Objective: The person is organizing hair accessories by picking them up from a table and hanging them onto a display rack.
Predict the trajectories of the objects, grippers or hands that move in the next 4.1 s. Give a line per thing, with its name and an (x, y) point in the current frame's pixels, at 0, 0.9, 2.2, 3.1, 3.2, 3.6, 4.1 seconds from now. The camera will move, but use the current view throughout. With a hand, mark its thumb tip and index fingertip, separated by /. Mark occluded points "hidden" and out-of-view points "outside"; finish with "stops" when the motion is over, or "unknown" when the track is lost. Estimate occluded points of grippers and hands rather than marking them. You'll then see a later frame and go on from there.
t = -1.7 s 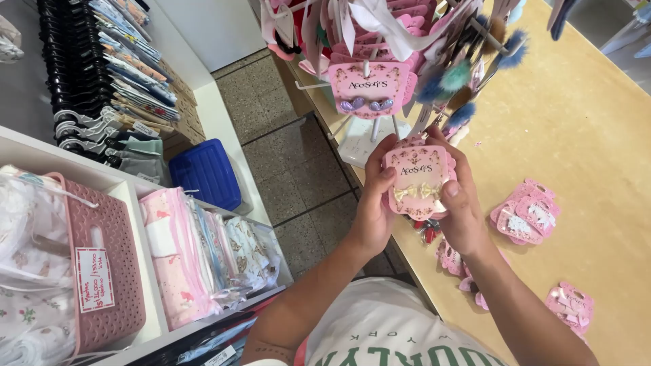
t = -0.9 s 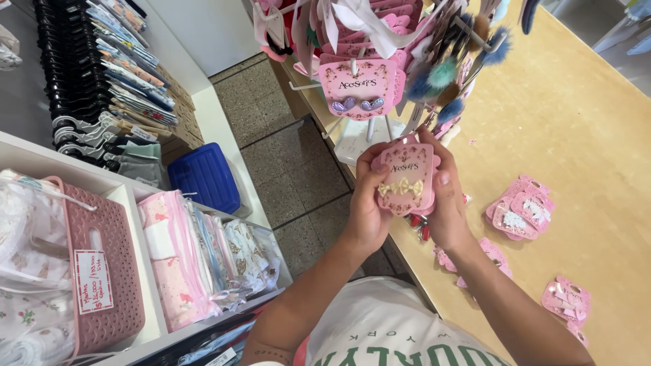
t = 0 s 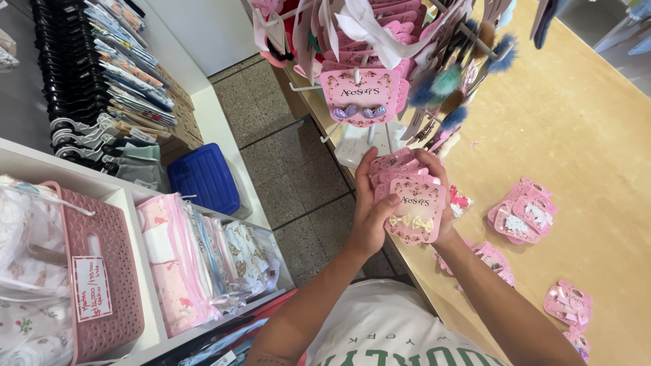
thick stack of pink hair clip cards: (409, 198) (423, 217) (637, 318) outside outside outside outside
pink card with yellow bows: (414, 210) (424, 231) (648, 320) outside outside outside outside
pile of pink cards with pastel clips: (570, 317) (570, 317) (570, 317) (575, 348) (577, 347) (588, 362) outside
left hand: (400, 198)/(377, 149) (409, 211)/(405, 162) (640, 313)/(605, 271) (582, 336)/(599, 313) (582, 348)/(603, 315) outside/(595, 359) outside
right hand: (454, 206)/(428, 156) (471, 219)/(452, 177) (640, 326)/outside outside outside outside outside

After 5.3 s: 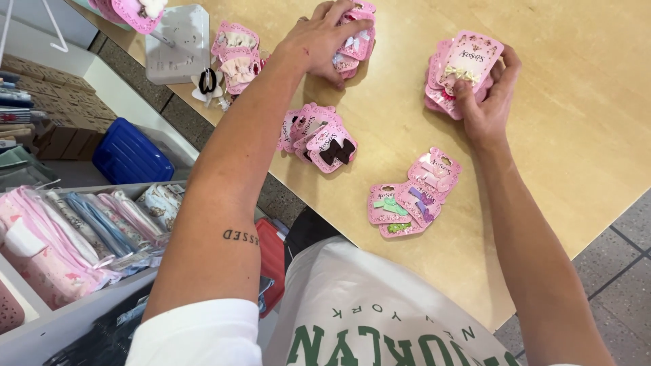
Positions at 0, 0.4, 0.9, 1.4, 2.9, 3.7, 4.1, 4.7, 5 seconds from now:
thick stack of pink hair clip cards: (463, 73) (450, 76) (440, 83) (438, 80) (441, 77) (437, 78) (431, 76) (426, 75) (430, 81)
pink card with yellow bows: (468, 64) (456, 67) (442, 75) (442, 75) (444, 76) (434, 81) (421, 78) (418, 68) (426, 80)
pile of pink cards with white bows: (352, 43) (360, 33) (339, 39) stops
left hand: (342, 92)/(368, 22) (379, 81)/outside (425, 122)/(455, 40) (415, 124)/(455, 30) (447, 111)/(449, 50) (432, 119)/(455, 37) (417, 112)/(442, 32) (412, 103)/(436, 26) (414, 123)/(454, 35)
right hand: (458, 81)/(493, 47) (447, 82)/(478, 44) (444, 86)/(449, 54) (467, 75)/(465, 52) (473, 74)/(471, 58) (466, 73)/(461, 69) (454, 79)/(459, 66) (466, 73)/(456, 65) (472, 72)/(470, 55)

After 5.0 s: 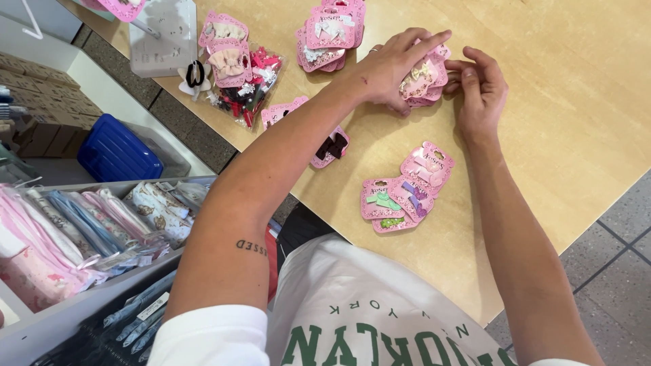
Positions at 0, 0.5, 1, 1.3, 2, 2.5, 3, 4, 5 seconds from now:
left hand: (407, 120)/(447, 31) (397, 126)/(458, 33) (408, 118)/(464, 36) (413, 114)/(461, 33) (396, 105)/(453, 38) (408, 103)/(449, 32) (416, 107)/(455, 32) (415, 123)/(461, 23) (404, 103)/(432, 24)
right hand: (465, 68)/(464, 51) (465, 69)/(466, 49) (463, 72)/(462, 52) (468, 72)/(463, 54) (464, 75)/(453, 62) (460, 73)/(459, 50) (453, 73)/(452, 49) (460, 80)/(458, 39) (465, 70)/(457, 42)

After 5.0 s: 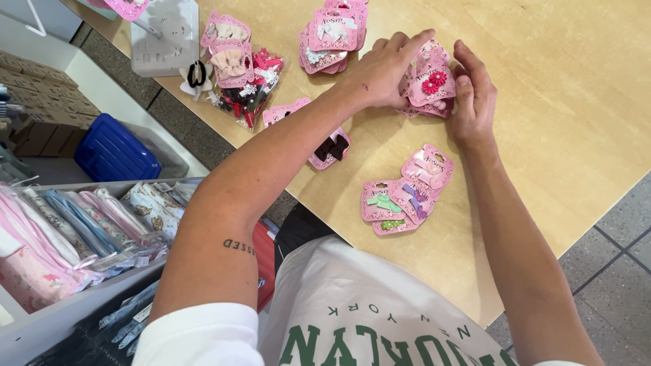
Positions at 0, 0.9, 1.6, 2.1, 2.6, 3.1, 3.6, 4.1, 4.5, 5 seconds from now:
pink card with yellow bows: (409, 76) (408, 63) (410, 55) (412, 55) (442, 66) (437, 87) (378, 76) (378, 76) (378, 76) (365, 80)
pile of pink cards with pastel clips: (410, 192) (410, 192) (410, 192) (410, 192) (410, 192) (410, 192) (410, 192) (410, 190) (395, 202) (395, 189)
left hand: (404, 107)/(432, 30) (402, 102)/(411, 24) (404, 88)/(408, 19) (411, 79)/(408, 20) (428, 101)/(473, 33) (420, 120)/(476, 59) (446, 181)/(456, 149) (398, 238)/(403, 185) (389, 233)/(397, 190) (410, 147)/(392, 98)
right hand: (464, 76)/(457, 49) (476, 71)/(481, 55) (476, 77)/(470, 63) (477, 76)/(471, 64) (483, 76)/(478, 64) (483, 74)/(477, 68) (488, 74)/(484, 63) (484, 89)/(490, 81) (426, 181)/(421, 176) (445, 171)/(445, 168)

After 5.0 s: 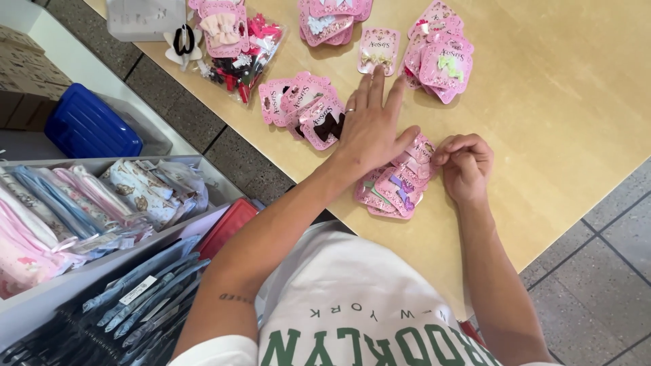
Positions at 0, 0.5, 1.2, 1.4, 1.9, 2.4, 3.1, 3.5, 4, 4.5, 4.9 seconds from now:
pink card with yellow bows: (378, 52) (400, 37) stops
left hand: (417, 128)/(400, 75) (422, 121)/(412, 69) (381, 207)/(377, 205) (381, 213)/(374, 213) (307, 183)/(311, 201) (120, 2)/outside outside outside outside outside outside
right hand: (450, 154)/(451, 151) (448, 148)/(451, 153) (402, 248)/(381, 176) (393, 245)/(370, 183) (317, 210)/(296, 157) (185, 173)/(174, 122) (170, 195)/(163, 179) (163, 192)/(162, 180) (101, 247)/(125, 234) outside outside

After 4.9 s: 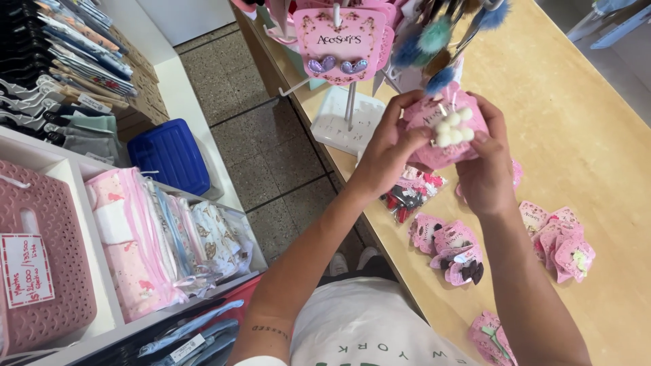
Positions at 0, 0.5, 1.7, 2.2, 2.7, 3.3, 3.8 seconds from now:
pile of pink cards with pastel clips: (493, 338) (493, 338) (528, 337) (514, 331) stops
bunch of pink cards with cream pom-poms: (444, 129) (471, 262) outside outside stops
left hand: (431, 126)/(429, 93) (465, 261)/(478, 229) outside/(551, 344) (521, 349)/(539, 309) (491, 224)/(516, 195) (531, 241)/(558, 214) (580, 257)/(577, 229)
right hand: (477, 132)/(472, 98) (490, 277)/(481, 254) outside outside outside outside outside

